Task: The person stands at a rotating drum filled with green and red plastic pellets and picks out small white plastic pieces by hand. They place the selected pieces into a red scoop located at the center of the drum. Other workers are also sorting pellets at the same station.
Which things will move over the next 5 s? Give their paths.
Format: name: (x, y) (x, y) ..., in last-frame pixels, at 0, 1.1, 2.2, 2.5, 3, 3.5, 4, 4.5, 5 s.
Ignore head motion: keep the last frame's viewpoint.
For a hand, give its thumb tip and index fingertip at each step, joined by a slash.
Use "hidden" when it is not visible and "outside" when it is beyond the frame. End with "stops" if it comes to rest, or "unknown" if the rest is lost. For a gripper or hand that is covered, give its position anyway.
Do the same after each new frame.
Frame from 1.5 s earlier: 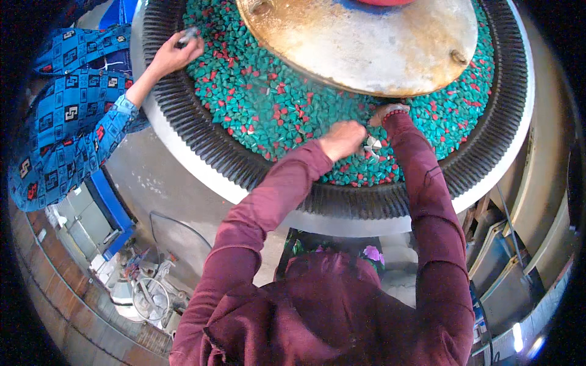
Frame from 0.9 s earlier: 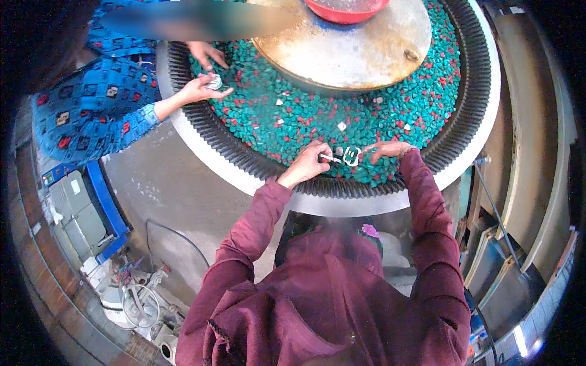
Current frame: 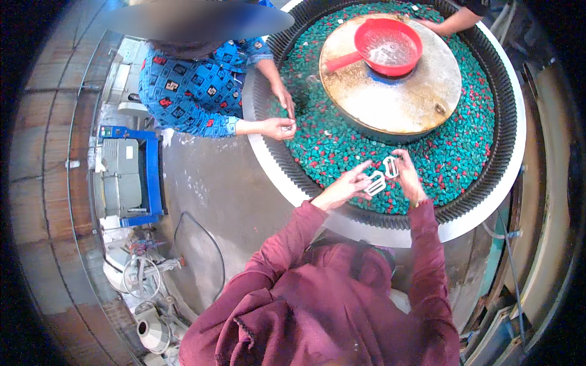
white metal buckle: hidden hidden (409, 145) (409, 145) (426, 190) (428, 202) (430, 215) (433, 249) (431, 136)
white metal buckle: hidden hidden hidden hidden (354, 158) (377, 201) (381, 195) (386, 190) (402, 178)
left hand: (369, 181)/(370, 163) (371, 163)/(376, 153) (381, 175)/(385, 179) (377, 211)/(391, 205) (372, 213)/(382, 207) (379, 202)/(388, 194) (365, 191)/(380, 156) (388, 189)/(398, 182) (400, 185)/(396, 181)
right hand: (395, 160)/(392, 154) (389, 155)/(395, 154) (404, 218)/(401, 202) (421, 167)/(429, 157) (421, 205)/(418, 190) (431, 206)/(434, 200) (424, 188)/(424, 175) (435, 202)/(428, 182) (422, 205)/(429, 180)

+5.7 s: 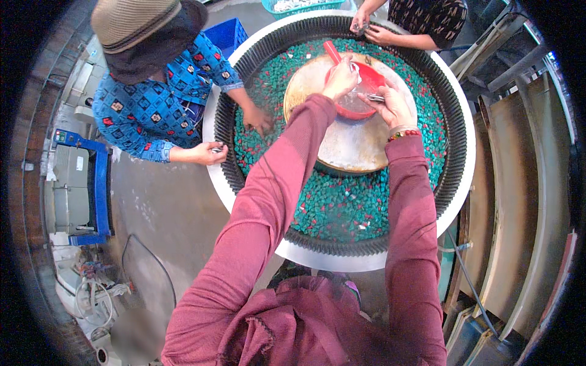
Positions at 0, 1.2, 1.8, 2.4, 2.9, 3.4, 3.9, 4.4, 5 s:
bunch of metal buckles: hidden hidden hidden hidden hidden (327, 240) (349, 223) (342, 216) (395, 233)
left hand: (356, 73)/(348, 57) (319, 191)/(314, 185) (335, 206)/(330, 203) (275, 209)/(281, 201) (349, 213)/(357, 203) (310, 212)/(317, 210) (310, 203)/(314, 198) (334, 209)/(334, 213) (288, 154)/(295, 152)
right hand: (375, 87)/(375, 76) (338, 194)/(343, 189) (408, 191)/(407, 180) (382, 228)/(384, 224) (361, 222)/(366, 211) (330, 234)/(336, 223) (351, 224)/(347, 213) (339, 216)/(338, 210) (394, 233)/(399, 220)

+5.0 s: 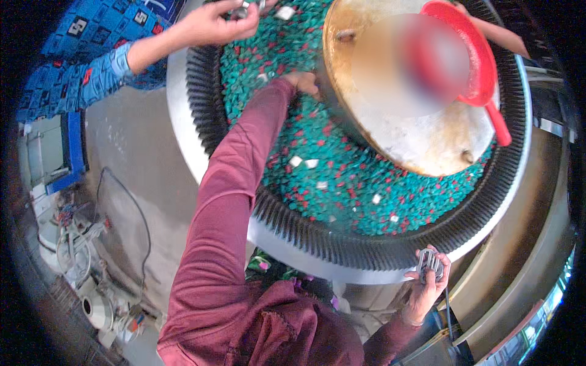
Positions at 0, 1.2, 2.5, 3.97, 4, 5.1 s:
bunch of metal buckles: (429, 266) (350, 229) hidden (438, 251) (443, 252) (428, 204)
white metal buckle: hidden hidden hidden (351, 209) (351, 204) (393, 175)
left hand: (314, 97)/(321, 96) (350, 205)/(343, 205) (306, 206)/(316, 202) (361, 198)/(357, 193) (360, 197)/(357, 194) (391, 167)/(386, 161)
right hand: (429, 267)/(439, 253) (356, 233)/(360, 231) (431, 206)/(435, 200) (437, 249)/(440, 243) (443, 250)/(445, 245) (444, 192)/(437, 182)

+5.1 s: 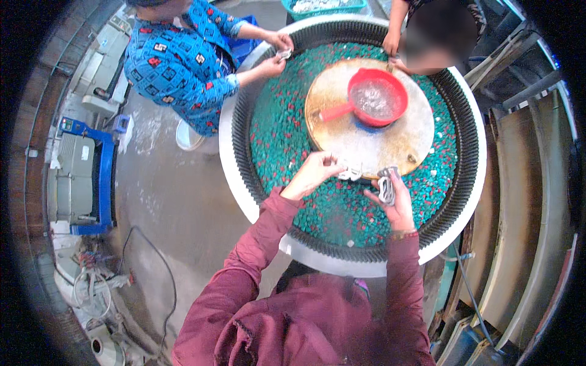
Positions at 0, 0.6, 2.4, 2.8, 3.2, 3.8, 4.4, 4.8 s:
left hand: (345, 167)/(342, 166) (297, 173)/(286, 169) (307, 221)/(312, 211) (355, 193)/(349, 184) (353, 202)/(344, 203) (342, 229)/(349, 222) (351, 239)/(357, 226) (354, 242)/(362, 230)
right hand: (393, 175)/(387, 172) (384, 155)/(377, 151) (359, 198)/(361, 194) (359, 197)/(361, 191) (359, 203)/(365, 202) (360, 235)/(362, 230) (366, 231)/(365, 216) (368, 240)/(371, 234)

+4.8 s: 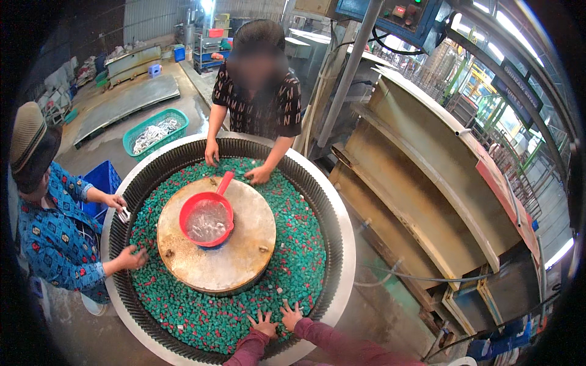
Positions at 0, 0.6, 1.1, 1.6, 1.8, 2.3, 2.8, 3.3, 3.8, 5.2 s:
bunch of metal buckles: hidden (269, 323) (230, 327) (208, 346) (206, 347) (217, 342) (227, 336) (236, 331) (193, 332) outside
left hand: (277, 337)/(277, 324) (266, 329)/(263, 325) (221, 318)/(229, 323) (220, 347)/(218, 345) (217, 345)/(220, 339) (253, 330)/(246, 320) (264, 319)/(256, 306) (242, 332)/(235, 331) (196, 335)/(198, 325) outside/(217, 356)
right hand: (288, 328)/(287, 321) (286, 318)/(281, 312) (235, 301)/(241, 291) (250, 310)/(257, 303) (266, 315)/(272, 307) (264, 307)/(254, 315) (290, 310)/(285, 306) (270, 286)/(270, 274) (255, 334)/(249, 327) (261, 317)/(263, 312)

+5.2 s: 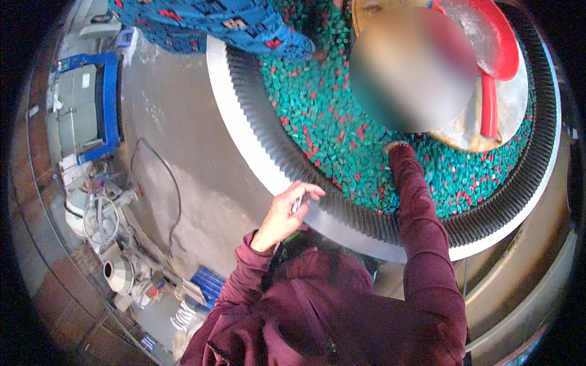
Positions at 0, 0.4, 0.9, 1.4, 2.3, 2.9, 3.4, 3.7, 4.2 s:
bunch of metal buckles: (297, 204) (300, 210) (324, 203) (381, 205) (339, 183) (373, 183) (320, 188) (300, 217) (288, 227)
left hand: (305, 206)/(319, 194) (311, 210)/(326, 197) (337, 206)/(352, 198) (388, 217)/(394, 197) (338, 164)/(354, 151) (373, 186)/(369, 178) (322, 201)/(334, 172) (296, 231)/(316, 200) (286, 238)/(293, 202)
right hand: (380, 153)/(385, 148) (388, 164)/(396, 158) (395, 189)/(386, 179) (401, 205)/(405, 183) (363, 163)/(367, 149) (386, 190)/(381, 175) (374, 126)/(380, 123) (370, 132)/(379, 128) (381, 145)/(386, 144)

